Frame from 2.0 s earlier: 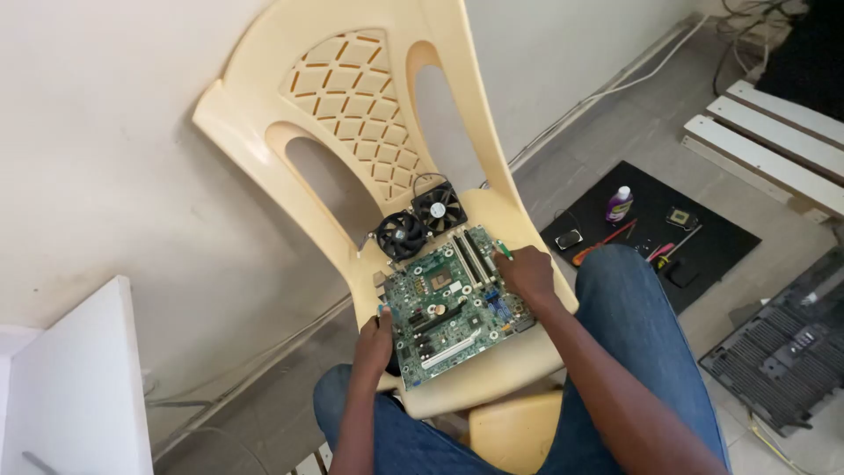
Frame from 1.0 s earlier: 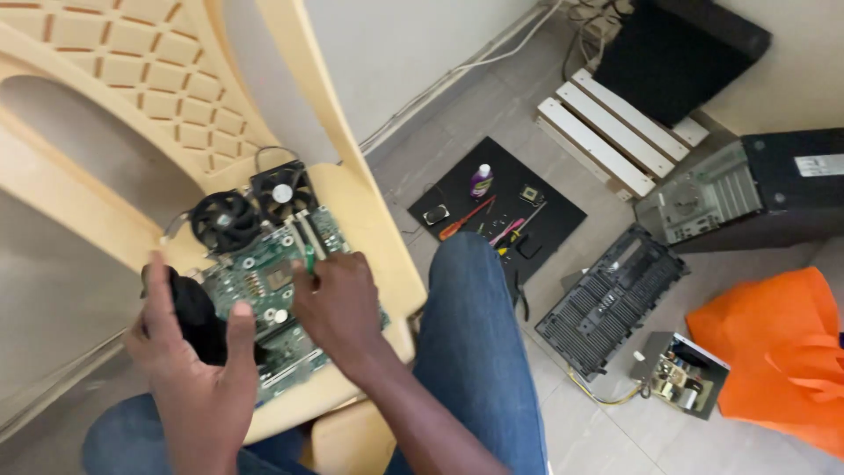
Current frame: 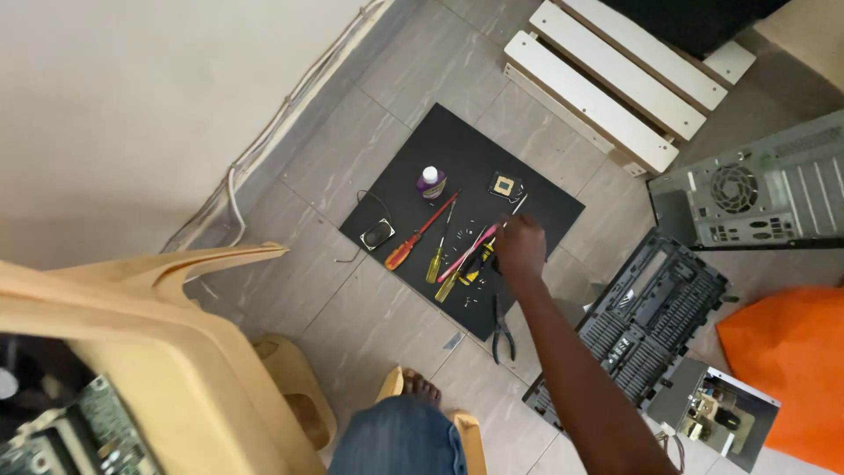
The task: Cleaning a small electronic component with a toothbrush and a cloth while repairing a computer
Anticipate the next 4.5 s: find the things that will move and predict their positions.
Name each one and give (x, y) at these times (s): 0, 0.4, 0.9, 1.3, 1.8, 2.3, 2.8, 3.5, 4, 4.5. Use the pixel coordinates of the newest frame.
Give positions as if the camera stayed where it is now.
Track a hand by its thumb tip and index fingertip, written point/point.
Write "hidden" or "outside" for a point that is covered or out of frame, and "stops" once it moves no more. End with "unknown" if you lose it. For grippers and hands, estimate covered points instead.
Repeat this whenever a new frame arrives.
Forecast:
square CPU chip: (504, 185) (503, 202) (502, 220) (469, 241) (389, 269) (310, 368) (309, 367) (307, 367) (296, 346) (301, 342)
black square backplate: (506, 187) (503, 204) (500, 220) (474, 240) (397, 273) (320, 370) (317, 387) (325, 352) (309, 330) (318, 327)
silver CPU socket bracket: hidden hidden hidden (498, 206) (498, 206) (505, 216) (506, 222) (510, 231) (481, 247) hidden
left hand: (380, 420)/(384, 411) (407, 400)/(408, 387) (379, 418)/(396, 386) (400, 296)/(401, 288) (371, 260)/(389, 244) (281, 353)/(316, 345) (299, 399)/(305, 386) (323, 373)/(324, 364) (321, 354)/(329, 350) (333, 354)/(333, 353)
right hand: (497, 238)/(502, 227) (496, 202)/(490, 175) (507, 230)/(503, 206) (461, 260)/(470, 222) (374, 308)/(380, 233) (507, 227)/(513, 195) (504, 218)/(503, 217) (518, 226)/(502, 221) (477, 237)/(484, 233) (400, 253)/(396, 236)

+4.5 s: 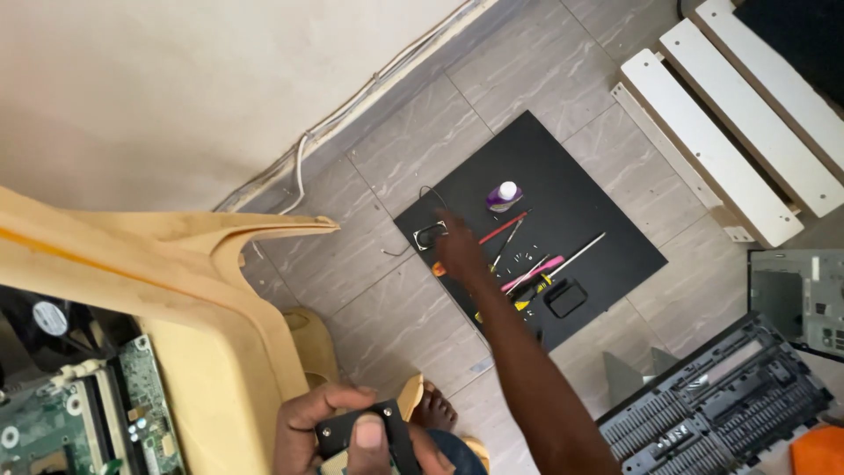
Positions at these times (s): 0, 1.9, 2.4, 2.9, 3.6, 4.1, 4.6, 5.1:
square CPU chip: (343, 464) hidden hidden (432, 276) (386, 318) (428, 341) (425, 345) (489, 386)
black square backplate: (367, 441) hidden hidden (435, 273) (389, 308) (435, 332) (409, 333) (484, 384)
small wired speaker: (430, 236) (393, 248) (398, 237) (390, 247) (360, 211) hidden hidden hidden
right hand: (442, 238)/(441, 218) (404, 203)/(404, 204) (402, 193)/(410, 195) (393, 235)/(395, 236) (350, 185)/(328, 200) (386, 252)/(369, 278) (497, 329)/(451, 331) (542, 355)/(507, 346)

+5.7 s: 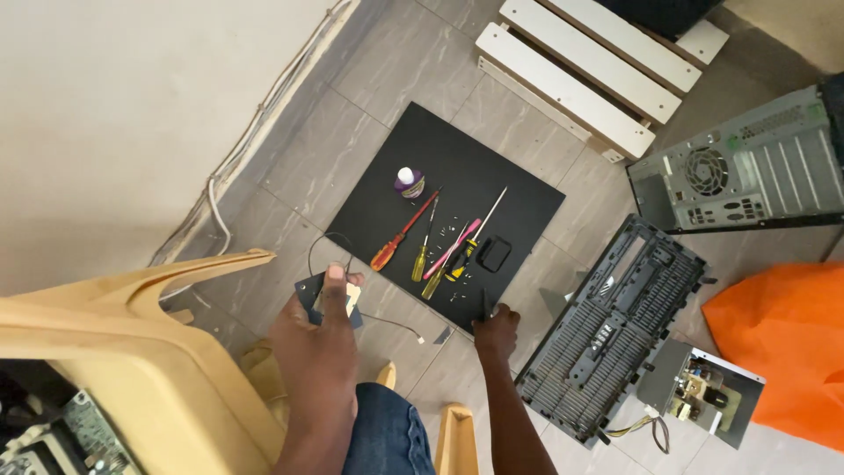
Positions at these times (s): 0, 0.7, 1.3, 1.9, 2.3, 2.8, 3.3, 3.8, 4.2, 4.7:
black cloth: hidden outside outside outside outside outside (31, 474) stops
square CPU chip: (343, 298) (336, 341) outside outside outside outside outside outside outside outside
black square backplate: (327, 300) (304, 356) outside hidden outside outside outside outside outside outside
black-handled pliers: (485, 311) (469, 338) (541, 335) (106, 428) (23, 435) outside stops
left hand: (333, 269)/(360, 279) (324, 314)/(353, 313) outside outside outside outside outside outside outside outside
right hand: (473, 318)/(499, 307) (467, 333)/(472, 337) (528, 383)/(523, 387) outside/(86, 433) (44, 465)/(11, 437) outside outside outside outside outside

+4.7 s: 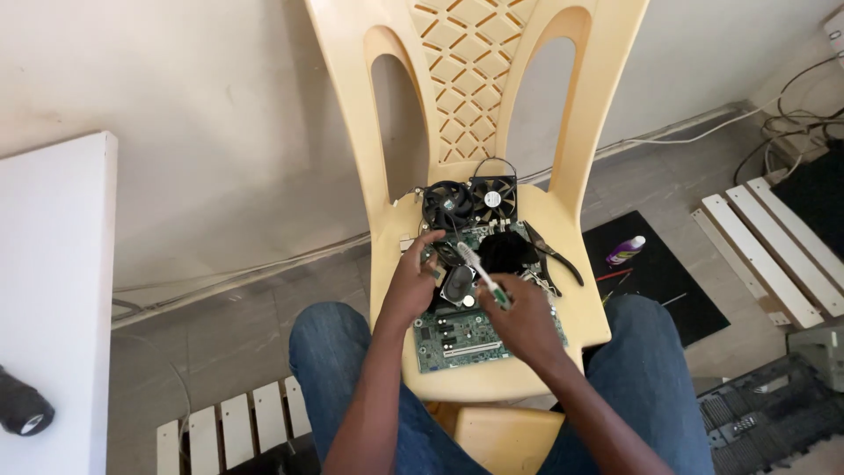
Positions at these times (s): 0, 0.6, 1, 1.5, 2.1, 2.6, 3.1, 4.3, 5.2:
white and green toothbrush: (485, 277) (496, 301) (521, 210) (541, 233) (496, 330) (497, 323) (483, 361) (524, 315) (497, 379)
black cloth: (504, 252) (504, 252) (497, 236) (545, 226) stops
square CPU chip: (445, 271) (458, 302) (443, 308) (442, 305) (456, 324) (452, 332) (431, 336) (474, 367) (457, 359)
black square backplate: (438, 255) (459, 259) stops
left hand: (432, 257)/(446, 227) (434, 295)/(477, 298) (419, 286)/(459, 288) (422, 278)/(448, 297) (407, 291)/(480, 291) (405, 297)/(480, 308) (373, 304)/(425, 323) (413, 341)/(489, 318) (362, 348)/(490, 337)
right hand: (477, 290)/(478, 283) (472, 312)/(495, 334) (509, 227)/(528, 222) (549, 272)/(536, 253) (522, 362)/(519, 326) (518, 373)/(515, 343) (519, 389)/(513, 355) (501, 364)/(504, 378) (521, 398)/(518, 386)

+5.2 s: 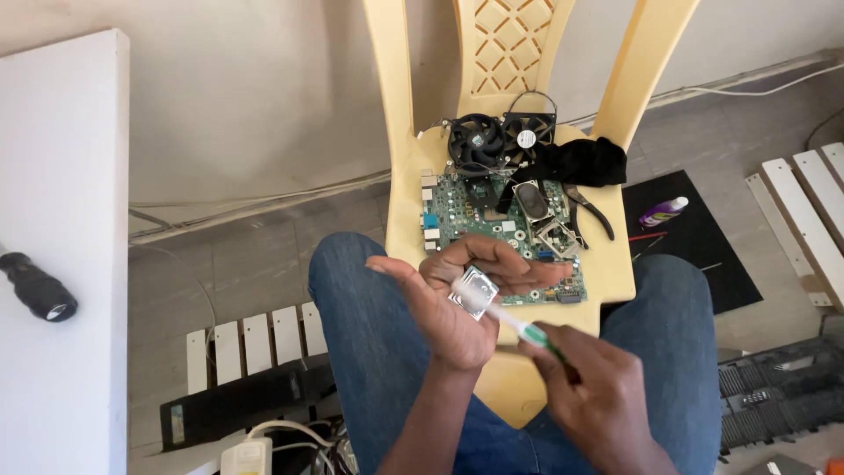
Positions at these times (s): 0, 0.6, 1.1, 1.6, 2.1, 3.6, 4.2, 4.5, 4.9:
white and green toothbrush: (512, 321) (510, 339) (529, 305) (506, 331) (505, 332) (538, 247) (510, 279) (516, 283) (543, 284)
square CPU chip: (473, 292) (455, 296) (446, 311) (450, 309) (443, 309) (500, 305) (475, 253) (472, 235) (468, 219)
left hand: (373, 271)/(512, 272) (353, 261)/(486, 272) (364, 256)/(454, 279) (367, 260)/(477, 274) (376, 264)/(480, 250) (482, 262)/(542, 241) (464, 226)/(500, 181) (462, 210)/(499, 170) (445, 192)/(477, 156)
right hand: (535, 341)/(534, 330) (528, 356)/(526, 339) (543, 336)/(538, 318) (519, 354)/(512, 340) (519, 355)/(518, 334) (517, 293)/(519, 295) (538, 317)/(528, 326) (539, 314)/(528, 321) (564, 315)/(532, 328)

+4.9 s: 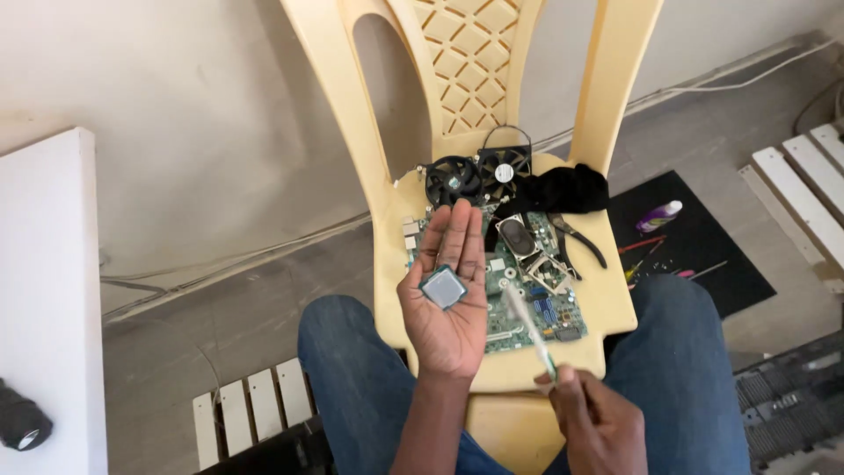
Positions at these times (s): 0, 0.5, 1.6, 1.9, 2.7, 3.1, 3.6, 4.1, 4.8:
white and green toothbrush: (534, 336) (550, 275) (528, 357) (533, 379) (501, 426) (560, 309) (605, 236) (554, 235) (571, 231)
square CPU chip: (443, 288) (521, 341) (485, 342) (443, 328) (386, 363) (377, 316) (392, 318) (407, 320) (410, 323)
left hand: (415, 264)/(445, 219) (501, 314)/(537, 260) (445, 308)/(517, 268) (398, 302)/(457, 254) (371, 335)/(379, 308) (374, 298)/(380, 299) (391, 307)/(396, 286) (391, 309)/(396, 291) (542, 261)/(524, 246)
right hand: (559, 371)/(529, 385) (539, 326)/(539, 337) (546, 393)/(551, 346) (560, 415)/(558, 367) (516, 446)/(507, 424) (551, 333)/(569, 364) (571, 275)/(592, 278) (546, 291)/(562, 262) (548, 284)/(578, 274)

